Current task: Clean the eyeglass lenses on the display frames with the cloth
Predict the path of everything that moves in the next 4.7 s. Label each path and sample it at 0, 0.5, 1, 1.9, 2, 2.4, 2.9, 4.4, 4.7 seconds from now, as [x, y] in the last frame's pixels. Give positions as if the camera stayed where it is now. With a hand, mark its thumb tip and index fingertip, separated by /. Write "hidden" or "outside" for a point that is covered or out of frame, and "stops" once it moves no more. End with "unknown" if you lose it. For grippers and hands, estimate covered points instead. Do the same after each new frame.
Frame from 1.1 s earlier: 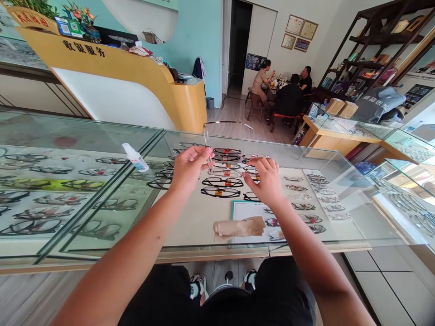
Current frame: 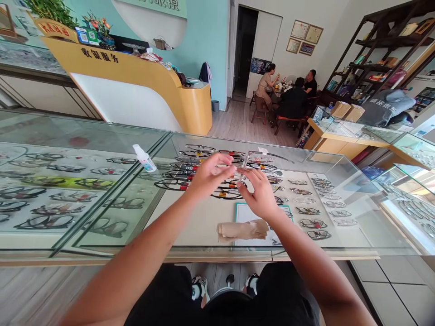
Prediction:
clear-framed eyeglasses: [244, 167] [270, 159] [275, 156] [248, 170] [243, 172] [238, 174] [251, 166] [270, 158] [272, 158]
small white spray bottle: [145, 159] hidden hidden [221, 171] [223, 172] [225, 176] [231, 176] [145, 155] [149, 157]
right hand: [240, 183]/[236, 174] [265, 166]/[258, 163] [273, 163]/[262, 162] [250, 177]/[237, 176] [247, 180]/[233, 180] [242, 185]/[228, 185] [254, 172]/[240, 173] [272, 161]/[261, 161] [274, 160]/[262, 160]

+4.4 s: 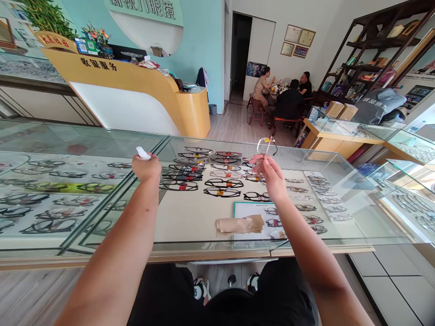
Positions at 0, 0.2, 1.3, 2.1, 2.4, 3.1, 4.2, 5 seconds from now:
clear-framed eyeglasses: [263, 157] [265, 156] [270, 153] [256, 160] [256, 161] [256, 161] [254, 163] [253, 166]
beige cleaning cloth: [240, 225] [240, 225] [247, 201] [223, 182] [222, 183] [224, 179] [233, 186] [235, 187]
left hand: [157, 158]/[150, 155] [157, 148]/[149, 144] [251, 202]/[243, 204] [231, 163]/[233, 177] [231, 166]/[231, 171] [235, 169]/[233, 174] [238, 174]/[230, 177] [240, 182]/[236, 184]
right hand: [265, 159]/[255, 160] [266, 158]/[256, 159] [272, 157]/[261, 156] [258, 163]/[247, 165] [259, 163]/[247, 165] [258, 165]/[247, 166] [259, 167]/[247, 170] [255, 169]/[244, 171]

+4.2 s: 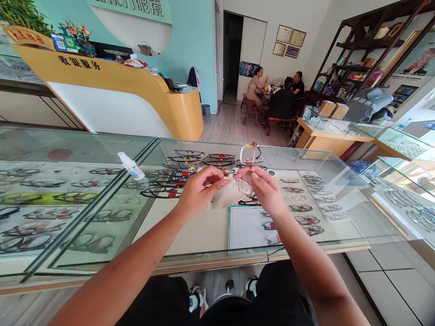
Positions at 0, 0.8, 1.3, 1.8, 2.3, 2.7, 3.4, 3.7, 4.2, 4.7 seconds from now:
clear-framed eyeglasses: [247, 168] [247, 170] [243, 172] [243, 172] [243, 172] [242, 175] [233, 181] [237, 178] [241, 177] [246, 176]
beige cleaning cloth: [225, 193] [227, 195] [225, 197] [225, 195] [225, 197] [219, 193] [210, 189] [213, 189] [224, 192] [233, 191]
left hand: [231, 180]/[223, 182] [233, 188]/[229, 190] [234, 186]/[229, 187] [231, 182]/[225, 183] [230, 182]/[222, 184] [226, 179]/[216, 182] [217, 169]/[206, 173] [214, 167]/[205, 170] [220, 172]/[213, 175] [227, 180]/[219, 181]
right hand: [252, 172]/[240, 174] [248, 173]/[237, 176] [245, 176]/[234, 180] [246, 178]/[233, 181] [247, 180]/[233, 181] [245, 179]/[233, 185] [237, 188]/[227, 193] [240, 184]/[230, 188] [245, 182]/[233, 187] [251, 180]/[241, 188]

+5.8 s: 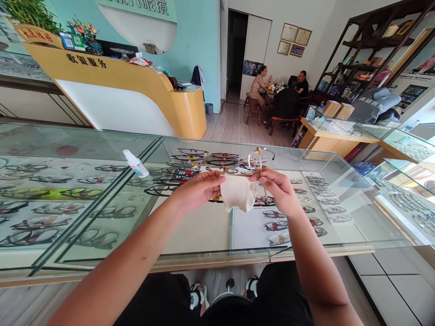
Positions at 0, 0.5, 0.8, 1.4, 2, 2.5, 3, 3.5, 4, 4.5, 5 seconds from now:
clear-framed eyeglasses: [256, 173] [251, 176] [237, 186] [233, 188] stops
beige cleaning cloth: [237, 192] [223, 181] [228, 178] [228, 178] [228, 181] [229, 179] [230, 176] [232, 176] [234, 178] [232, 174] [231, 178]
left hand: [227, 179]/[224, 179] [221, 169]/[215, 170] [223, 171]/[217, 173] [226, 173]/[230, 177] [231, 179]/[234, 179] [232, 179]/[232, 175] [232, 179]/[229, 173] [233, 182]/[232, 184] [226, 173]/[229, 182] [234, 180]/[234, 177] [223, 170]/[226, 181]
right hand: [261, 177]/[252, 186] [254, 177]/[245, 184] [237, 188]/[227, 193] [232, 189]/[222, 197] [233, 192]/[223, 202] [235, 189]/[226, 201] [236, 188]/[226, 199] [233, 188]/[223, 199] [234, 188]/[223, 200] [233, 186]/[223, 198] [231, 191]/[220, 202]

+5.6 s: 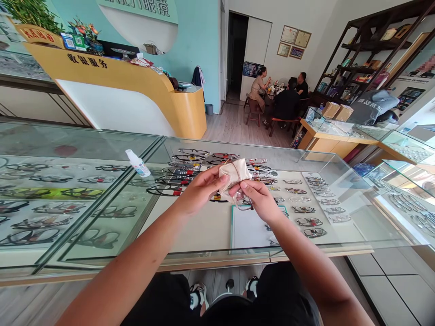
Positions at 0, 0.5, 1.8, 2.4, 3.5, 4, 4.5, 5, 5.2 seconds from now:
left hand: [230, 176]/[236, 172] [229, 175]/[231, 180] [236, 184]/[233, 180] [231, 180]/[234, 174] [228, 174]/[230, 181] [233, 180]/[232, 180] [231, 180]/[233, 176] [233, 180]/[235, 175] [234, 179]/[232, 179]
right hand: [241, 183]/[230, 195] [239, 185]/[228, 197] [236, 187]/[226, 201] [238, 185]/[228, 197] [234, 190]/[225, 206] [234, 189]/[226, 206] stops

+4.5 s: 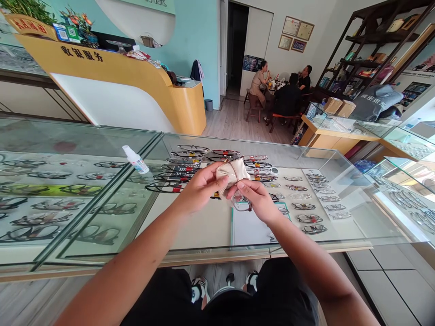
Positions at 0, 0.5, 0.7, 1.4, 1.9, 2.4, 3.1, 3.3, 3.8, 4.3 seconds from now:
clear-framed eyeglasses: [237, 185] [237, 184] [235, 185] [244, 170] [236, 160] [232, 163] [244, 97] [258, 74] [250, 91] [245, 94]
beige cleaning cloth: [232, 173] [233, 173] [231, 173] [228, 175] [232, 184] [231, 182] [237, 136] [246, 121] [240, 131] [238, 125]
left hand: [231, 177]/[233, 173] [232, 177]/[234, 172] [234, 176]/[231, 176] [218, 160]/[228, 162] [230, 171]/[236, 179] [239, 181]/[235, 182] [234, 115]/[240, 128] [256, 115]/[254, 115] [237, 104]/[244, 122] [252, 116]/[250, 113]
right hand: [236, 183]/[228, 199] [237, 183]/[228, 199] [234, 184]/[225, 200] [248, 172]/[234, 182] [241, 163]/[226, 170] [237, 166]/[222, 172] [251, 103]/[221, 113] [272, 66]/[229, 88] [255, 88]/[223, 101] [252, 91]/[225, 103]

